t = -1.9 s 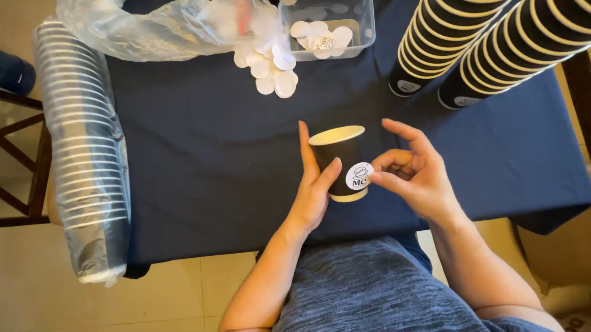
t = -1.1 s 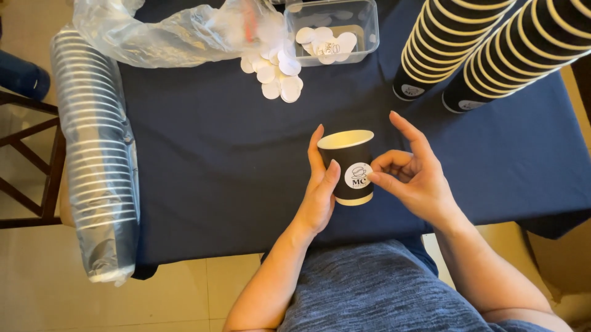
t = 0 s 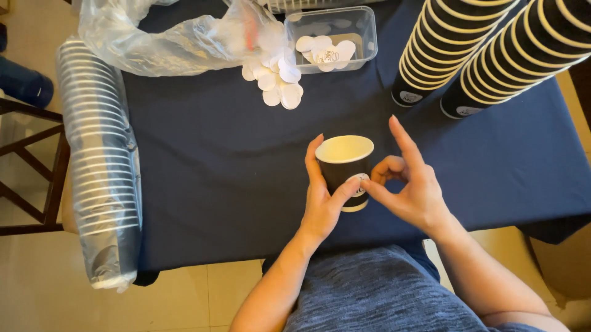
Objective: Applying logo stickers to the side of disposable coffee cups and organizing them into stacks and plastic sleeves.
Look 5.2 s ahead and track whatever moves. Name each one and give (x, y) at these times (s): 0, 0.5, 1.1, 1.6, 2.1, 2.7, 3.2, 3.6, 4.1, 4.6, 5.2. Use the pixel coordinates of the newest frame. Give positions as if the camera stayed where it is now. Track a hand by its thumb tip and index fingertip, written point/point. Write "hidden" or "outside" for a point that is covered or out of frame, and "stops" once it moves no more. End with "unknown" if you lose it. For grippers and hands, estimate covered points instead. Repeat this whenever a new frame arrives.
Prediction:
round white logo sticker: (357, 184) (357, 188) (351, 191) (362, 198) (349, 197) (324, 196) (340, 158) hidden hidden hidden hidden
black paper cup: (347, 171) (350, 177) (349, 186) (355, 189) (345, 192) (327, 184) (352, 127) outside outside outside (362, 87)
stack of black paper cups: (441, 46) (441, 46) (441, 46) (441, 46) (441, 46) (441, 46) (441, 46) (441, 46) (441, 46) (433, 16) (291, 130)
stack of black paper cups: (514, 57) (514, 57) (514, 57) (514, 57) (514, 57) (514, 57) (514, 57) (514, 57) (514, 57) (545, 31) (585, 46)
clear plastic sleeve: (177, 48) (177, 48) (177, 48) (177, 48) (177, 48) (177, 48) (177, 48) (177, 48) (142, 38) (143, 45) (143, 45)
left hand: (360, 180)/(321, 136) (347, 181)/(320, 141) (338, 181)/(326, 148) (350, 190)/(328, 154) (319, 180)/(327, 156) (307, 168)/(317, 138) (298, 136)/(311, 93) (262, 28)/outside (249, 30)/(258, 36) (451, 89)/(388, 0) (269, 171)/(258, 117)
right hand: (366, 185)/(393, 119) (365, 182)/(368, 136) (363, 178)/(354, 144) (365, 200)/(358, 160) (336, 220)/(343, 156) (344, 179)/(336, 180) (353, 168)/(360, 157) outside (446, 22)/outside (482, 84)/(574, 19) outside/(590, 17)

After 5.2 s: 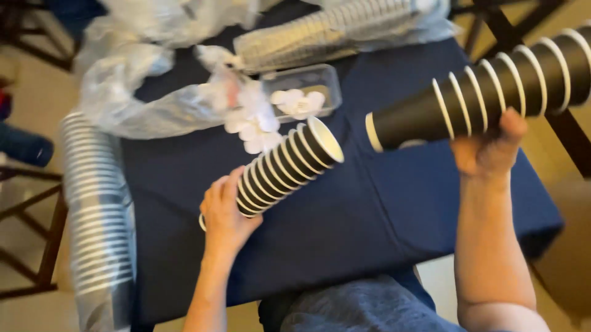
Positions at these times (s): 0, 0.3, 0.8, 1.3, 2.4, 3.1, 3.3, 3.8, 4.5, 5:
black paper cup: (319, 144) (324, 166) hidden hidden hidden hidden hidden hidden hidden hidden
stack of black paper cups: (274, 175) (285, 188) (332, 165) (373, 118) (260, 185) (255, 185) (254, 185) (283, 200) (292, 178) (283, 179)
stack of black paper cups: (494, 97) (443, 93) (442, 106) (421, 45) (381, 144) (382, 144) (373, 146) (399, 153) (425, 156) (422, 169)
clear plastic sleeve: (139, 115) (139, 115) (139, 115) (139, 115) (139, 115) (142, 122) (128, 153) (147, 164) (150, 169) (159, 195)
left hand: (256, 215)/(241, 169) (264, 221)/(252, 180) (332, 189)/(312, 140) (380, 178)/(333, 102) (253, 152)/(247, 117) (190, 149)/(188, 130) (174, 203)/(164, 172) (219, 200)/(215, 175) (262, 198)/(267, 169) (333, 204)/(332, 178)
right hand: (506, 112)/(495, 74) (422, 130)/(404, 91) (489, 147)/(431, 67) (445, 48)/outside (377, 176)/(377, 158) (311, 204)/(285, 163) (301, 197)/(257, 163) (327, 202)/(309, 169) (332, 192)/(318, 161) (320, 181)/(307, 153)

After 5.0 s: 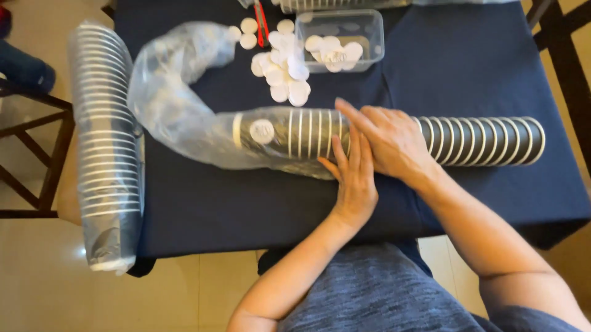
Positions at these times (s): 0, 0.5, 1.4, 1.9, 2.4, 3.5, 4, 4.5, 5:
stack of black paper cups: (309, 134) (304, 144) (324, 140) (318, 138) (281, 146) (267, 143) stops
stack of black paper cups: (466, 141) (466, 153) (474, 141) (465, 137) (417, 146) (408, 142) stops
clear plastic sleeve: (180, 124) (198, 119) (260, 106) (261, 135) (315, 136) (326, 136) (314, 147) (314, 150) (342, 146)
left hand: (360, 166)/(366, 138) (325, 172)/(356, 117) (377, 162)/(368, 152) (420, 157)/(410, 148) (483, 156)/(474, 146) (511, 146)/(506, 133) (466, 150)/(503, 131) (467, 156)/(456, 140) (484, 145)/(486, 151)
right hand: (350, 141)/(343, 107) (350, 160)/(355, 134) (497, 157)/(509, 108) (494, 122)/(500, 107) (478, 129)/(463, 118) (496, 154)/(487, 160) (508, 130)/(507, 126) (475, 150)/(473, 147) (566, 171)/(525, 140)

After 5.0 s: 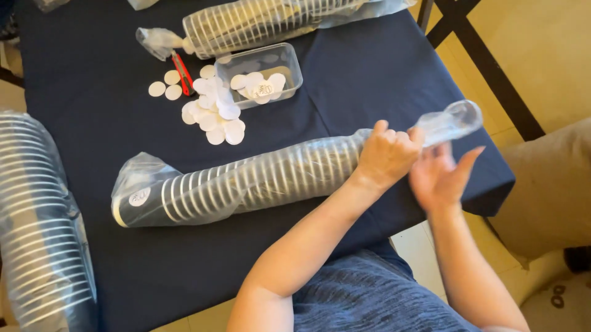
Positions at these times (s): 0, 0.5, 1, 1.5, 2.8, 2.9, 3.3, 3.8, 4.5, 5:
stack of black paper cups: (194, 195) (198, 199) (198, 187) (201, 185) (222, 168) (217, 175) (224, 170) (224, 168) (231, 159) (239, 176)
stack of black paper cups: (323, 166) (344, 166) (332, 155) (335, 152) (350, 154) (346, 145) (350, 146) (354, 143) (363, 152) (368, 160)
clear plastic sleeve: (272, 178) (292, 178) (288, 159) (276, 166) (279, 171) (275, 169) (283, 164) (283, 163) (287, 163) (294, 175)
left hand: (407, 137)/(410, 143) (467, 185)/(480, 139) (321, 165)/(327, 131) (398, 146)/(402, 103) (427, 108)/(424, 121) (412, 88)/(418, 101) (419, 130)/(417, 128) (429, 125)/(425, 126) (429, 144)/(430, 132) (428, 132)/(431, 131)
right hand: (476, 146)/(440, 124) (453, 154)/(420, 137) (459, 104)/(427, 97) (406, 121)/(404, 115) (454, 84)/(443, 92) (430, 117)/(435, 111) (410, 145)/(417, 138) (411, 133)/(421, 131) (423, 122)/(453, 104) (433, 132)/(450, 96)

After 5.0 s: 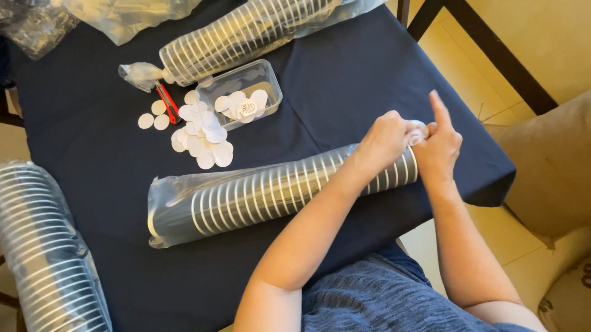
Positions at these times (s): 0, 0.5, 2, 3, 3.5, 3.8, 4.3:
stack of black paper cups: (224, 205) (217, 209) (214, 207) (182, 216) (253, 185) (299, 164) (335, 159)
stack of black paper cups: (351, 173) (346, 176) (347, 175) (327, 83) (27, 183) (131, 201) (198, 199)
clear plastic sleeve: (286, 189) (281, 193) (281, 192) (257, 139) (136, 187) (211, 185) (265, 180)
left hand: (415, 133)/(418, 131) (414, 134)/(418, 119) (419, 167)/(423, 126) (308, 141)/(273, 61) (22, 198)/(47, 163) (70, 243)/(86, 198) (125, 214)/(145, 199)
right hand: (421, 131)/(434, 93) (419, 137)/(418, 115) (454, 126)/(470, 96) (355, 178)/(334, 152) (331, 208)/(321, 141) (371, 149)/(365, 125) (411, 107)/(407, 154)

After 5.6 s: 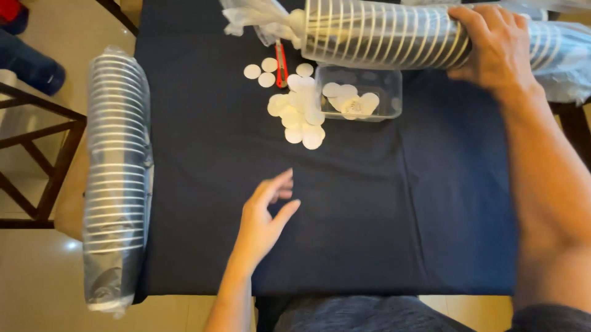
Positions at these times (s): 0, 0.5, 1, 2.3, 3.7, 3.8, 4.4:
stack of black paper cups: (517, 42) (497, 53) (494, 46) hidden hidden hidden hidden
stack of black paper cups: (374, 33) (373, 48) (367, 39) (362, 54) stops
clear plastic sleeve: (439, 38) (433, 52) (430, 43) (425, 58) stops
clear plastic tub of stickers: (359, 93) (359, 93) (372, 88) (372, 97) stops
plastic-wrapped stack of cups: (118, 177) (118, 177) (118, 177) (181, 253) (223, 181) (224, 183) (226, 186)
left hand: (295, 200)/(289, 168) (314, 160)/(319, 140) (351, 148)/(359, 112) (121, 323)/(111, 273) (381, 247)/(371, 225) (383, 245)/(373, 230) (365, 239)/(364, 237)
right hand: (453, 79)/(455, 8) (435, 77)/(426, 27) (435, 73)/(428, 18) (297, 195)/(291, 167) (376, 224)/(385, 223) (375, 226)/(383, 223) (370, 229)/(375, 231)

